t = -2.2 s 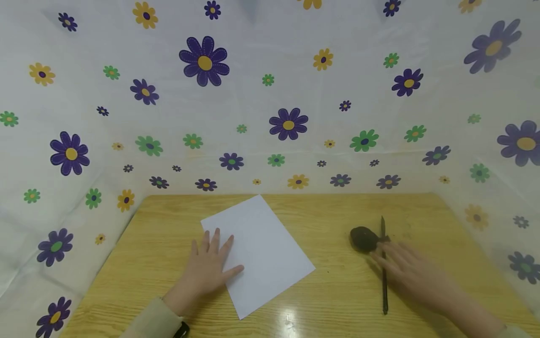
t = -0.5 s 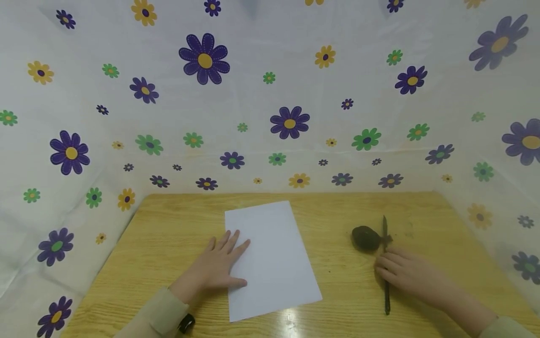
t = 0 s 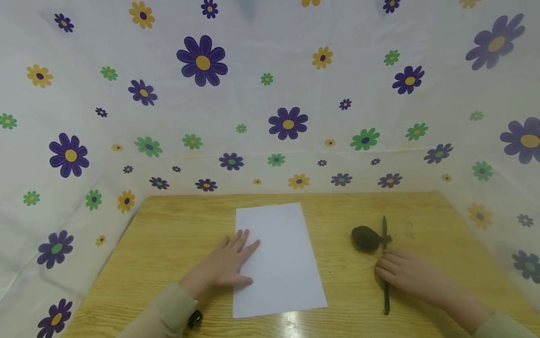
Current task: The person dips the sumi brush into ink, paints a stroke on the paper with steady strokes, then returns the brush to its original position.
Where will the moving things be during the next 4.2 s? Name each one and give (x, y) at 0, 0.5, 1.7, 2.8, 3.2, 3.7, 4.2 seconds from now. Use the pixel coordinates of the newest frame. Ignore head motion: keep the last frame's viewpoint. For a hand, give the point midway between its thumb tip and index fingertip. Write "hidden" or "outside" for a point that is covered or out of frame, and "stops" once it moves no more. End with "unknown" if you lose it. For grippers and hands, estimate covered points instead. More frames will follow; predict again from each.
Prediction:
dark sumi brush: (386, 263) (385, 264) (388, 251) (404, 231) (418, 227) (427, 223) (429, 222)
left hand: (259, 256) (264, 255) (272, 264) unknown
right hand: (381, 264) (381, 263) (391, 255) (406, 230) (404, 221) (411, 215) (415, 217)

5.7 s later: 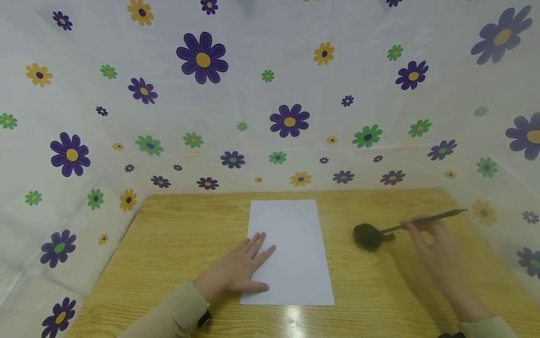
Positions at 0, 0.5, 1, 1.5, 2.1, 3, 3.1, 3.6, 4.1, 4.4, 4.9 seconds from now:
dark sumi brush: (416, 223) (427, 219) (426, 223) (438, 220) (430, 219) (425, 219) (423, 219) (430, 220) (437, 217) (435, 215) (418, 211)
right hand: (402, 223) (416, 218) (417, 220) (427, 218) (419, 218) (414, 216) (413, 217) (420, 217) (427, 214) (422, 212) (407, 207)

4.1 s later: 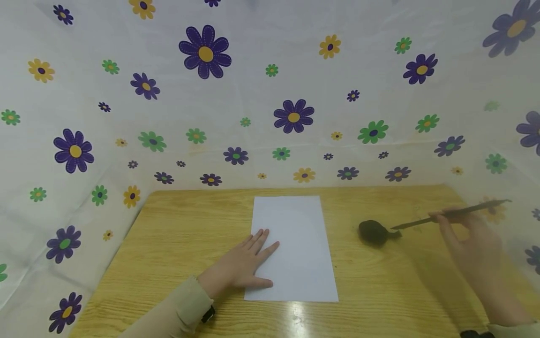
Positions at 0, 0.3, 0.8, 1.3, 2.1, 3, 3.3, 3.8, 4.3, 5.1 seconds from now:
dark sumi brush: (445, 215) (442, 213) (424, 208) (406, 199) (365, 194) (324, 196) (315, 199) (307, 201) (302, 204) (301, 208)
right hand: (434, 212) (428, 210) (414, 204) (396, 197) (359, 191) (321, 193) (314, 196) (305, 201) (300, 203) (298, 206)

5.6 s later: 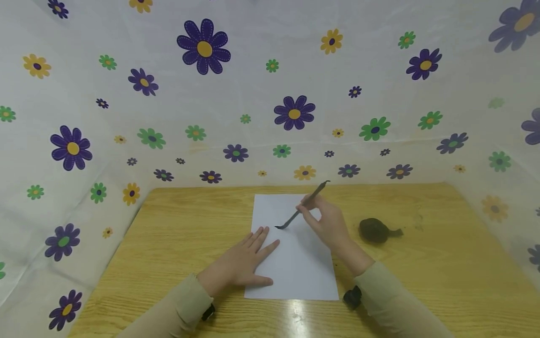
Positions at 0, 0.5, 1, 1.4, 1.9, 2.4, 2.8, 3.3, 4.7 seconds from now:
dark sumi brush: (304, 206) (309, 204) (322, 203) (328, 204) (332, 206) (329, 206) (330, 203) (337, 198) (371, 194)
right hand: (301, 204) (305, 203) (318, 202) (324, 203) (329, 204) (325, 205) (327, 202) (334, 198) (365, 192)

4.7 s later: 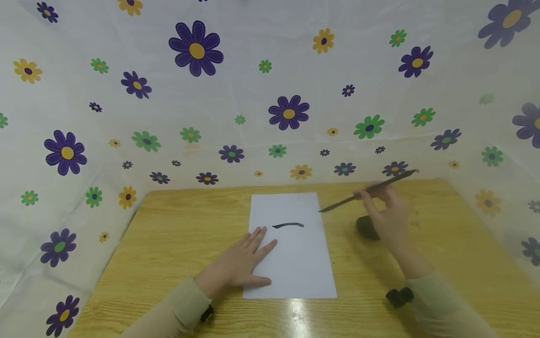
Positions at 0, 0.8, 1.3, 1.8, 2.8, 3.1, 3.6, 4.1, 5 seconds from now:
dark sumi brush: (366, 192) (396, 190) (420, 192) (432, 199) (414, 220) (411, 228) (404, 244) (398, 244) (392, 249)
right hand: (360, 190) (389, 189) (409, 191) (413, 196) (407, 217) (407, 224) (402, 239) (400, 244) (391, 250)

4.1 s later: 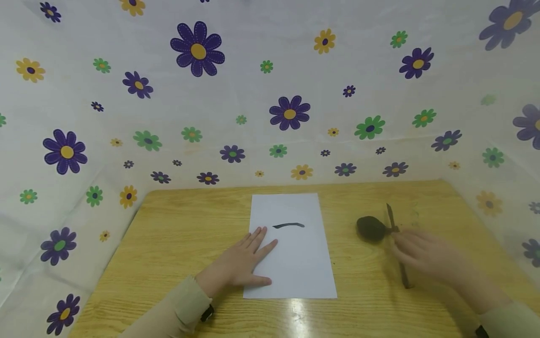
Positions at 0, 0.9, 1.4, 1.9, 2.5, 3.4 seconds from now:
right hand: (399, 244) (390, 250) (391, 252) (392, 251) (391, 252) (396, 249)

